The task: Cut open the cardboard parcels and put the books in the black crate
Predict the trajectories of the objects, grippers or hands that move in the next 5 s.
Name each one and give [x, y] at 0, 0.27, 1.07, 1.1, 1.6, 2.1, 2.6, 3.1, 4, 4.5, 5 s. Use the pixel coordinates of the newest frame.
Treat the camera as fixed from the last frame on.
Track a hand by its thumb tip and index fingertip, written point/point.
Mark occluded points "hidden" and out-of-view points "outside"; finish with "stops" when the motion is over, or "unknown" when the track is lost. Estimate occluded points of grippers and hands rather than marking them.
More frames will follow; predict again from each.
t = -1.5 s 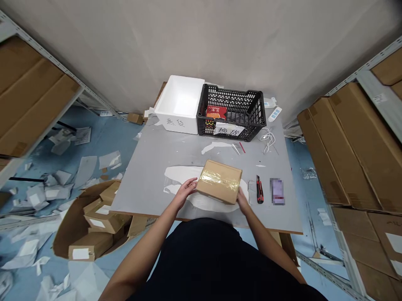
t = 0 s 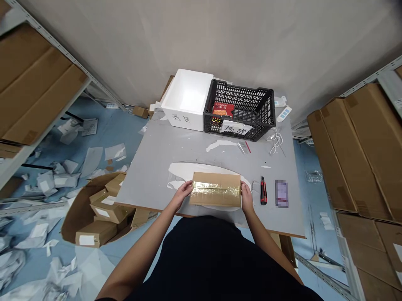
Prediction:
small taped cardboard parcel: [216, 189] [218, 189] [217, 194] [215, 193] [227, 193] [226, 189] [221, 187] stops
red and black utility knife: [263, 191] [263, 191] [263, 191] [263, 191] [263, 191] [263, 191] [264, 189] [265, 189] [214, 184] stops
left hand: [193, 187]/[193, 181] [194, 186]/[196, 180] [196, 190]/[198, 184] [195, 190]/[197, 183] [194, 189]/[195, 184] [208, 195]/[204, 183] [203, 192]/[201, 186] [203, 190]/[200, 185] stops

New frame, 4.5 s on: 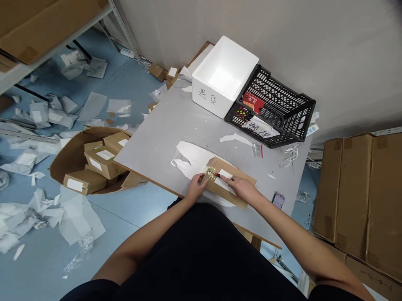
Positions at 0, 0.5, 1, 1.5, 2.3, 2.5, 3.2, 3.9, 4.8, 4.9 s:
red and black utility knife: [225, 180] [227, 180] [243, 188] [264, 204] [271, 213] [268, 211] [266, 213] [266, 215] [265, 220] [265, 220]
left hand: [207, 180]/[205, 175] [207, 180]/[205, 175] [206, 180]/[204, 175] [207, 180]/[205, 175] [221, 186]/[225, 171] [226, 195]/[237, 181] [232, 191]/[237, 181] unknown
right hand: [234, 185]/[221, 176] [236, 186]/[223, 177] [255, 195]/[238, 186] [277, 214]/[261, 201] [267, 220]/[267, 207] [262, 217]/[263, 204] [259, 218]/[260, 205] [259, 223]/[260, 208] [261, 227]/[260, 214] [261, 227]/[260, 213]

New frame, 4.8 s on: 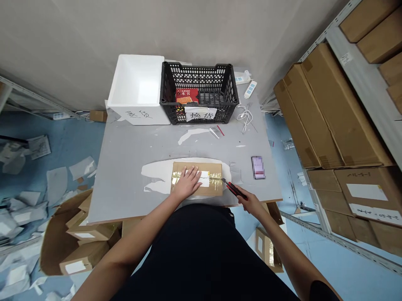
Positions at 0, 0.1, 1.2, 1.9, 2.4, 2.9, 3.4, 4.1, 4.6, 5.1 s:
small taped cardboard parcel: [197, 179] [197, 179] [197, 178] [197, 181] [193, 176] [191, 174] stops
red and black utility knife: [234, 190] [234, 190] [238, 201] [224, 162] [220, 167] [218, 155] [226, 179] [228, 179] [226, 181] [227, 183]
left hand: [201, 185]/[202, 174] [203, 189]/[203, 177] [205, 195]/[205, 176] [177, 187]/[168, 181] [189, 177]/[177, 162] [171, 190]/[159, 178] [183, 179]/[180, 165] [192, 191]/[194, 172] stops
right hand: [238, 197]/[235, 185] [238, 197]/[235, 185] [241, 207]/[240, 196] [223, 167]/[223, 166] [219, 172]/[219, 169] [217, 159]/[217, 158] [224, 185]/[226, 179] [227, 186]/[228, 174] [227, 188]/[228, 177] [228, 188]/[228, 177]

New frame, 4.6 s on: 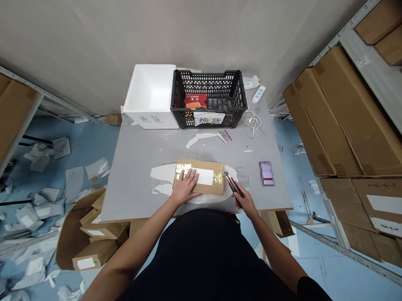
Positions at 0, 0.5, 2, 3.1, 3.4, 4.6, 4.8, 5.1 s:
small taped cardboard parcel: [199, 176] [199, 177] [200, 177] [200, 178] [200, 176] [201, 178] [201, 175] [201, 162]
red and black utility knife: [234, 186] [235, 188] [237, 188] [248, 196] [243, 181] [240, 178] stops
left hand: [200, 194]/[201, 175] [201, 194]/[201, 175] [201, 193]/[200, 175] [201, 195]/[201, 176] [200, 193]/[201, 178] [183, 167]/[187, 173] [179, 170]/[184, 171] [180, 161]/[182, 158]
right hand: [235, 193]/[236, 182] [236, 194]/[236, 183] [240, 196]/[236, 184] [247, 202]/[248, 191] [242, 186]/[244, 180] [224, 167]/[216, 171] unknown

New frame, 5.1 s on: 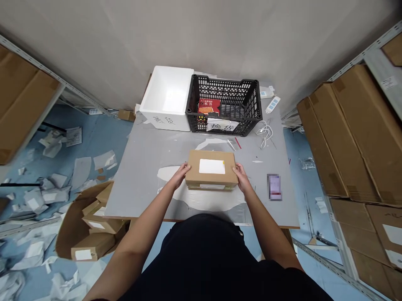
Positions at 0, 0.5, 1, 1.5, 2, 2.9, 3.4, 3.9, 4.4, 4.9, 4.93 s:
small taped cardboard parcel: [212, 170] [210, 185] [210, 191] stops
red and black utility knife: [248, 189] [248, 189] [248, 189] [248, 188] [242, 181] [199, 193] [201, 193] [202, 193] [207, 193] [217, 194] [220, 195]
left hand: [190, 166]/[192, 162] [189, 197]/[187, 183] [192, 202]/[192, 193] [181, 196]/[182, 190] [188, 198]/[187, 192] stops
right hand: [235, 169]/[234, 163] [231, 197]/[235, 182] [229, 205]/[226, 196] [247, 194]/[251, 189] [240, 191]/[243, 179] [207, 197]/[197, 190] [214, 196]/[198, 191] [216, 196]/[200, 191] [221, 196]/[205, 191] [234, 197]/[216, 192] [236, 197]/[218, 192]

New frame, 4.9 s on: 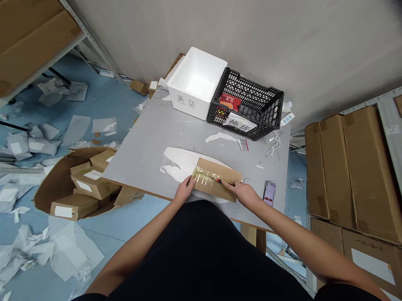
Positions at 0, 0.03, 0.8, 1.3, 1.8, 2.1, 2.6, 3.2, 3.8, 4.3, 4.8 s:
red and black utility knife: [225, 183] [228, 184] [255, 197] [256, 198] [251, 198] [251, 201] [250, 206] [252, 200] [250, 203] [248, 208] [255, 212]
left hand: [195, 180]/[193, 175] [195, 180]/[193, 175] [195, 180]/[195, 176] [209, 185]/[210, 169] [216, 199]/[225, 181] [217, 198]/[225, 181] [217, 197]/[225, 181] stops
right hand: [239, 190]/[223, 181] [241, 190]/[224, 182] [269, 207]/[253, 195] [256, 203]/[256, 193] [252, 203]/[250, 194] [251, 206]/[249, 196] [251, 213]/[248, 202] [251, 205]/[250, 196] [249, 208]/[248, 198] [247, 214]/[246, 203] [253, 218]/[253, 210]

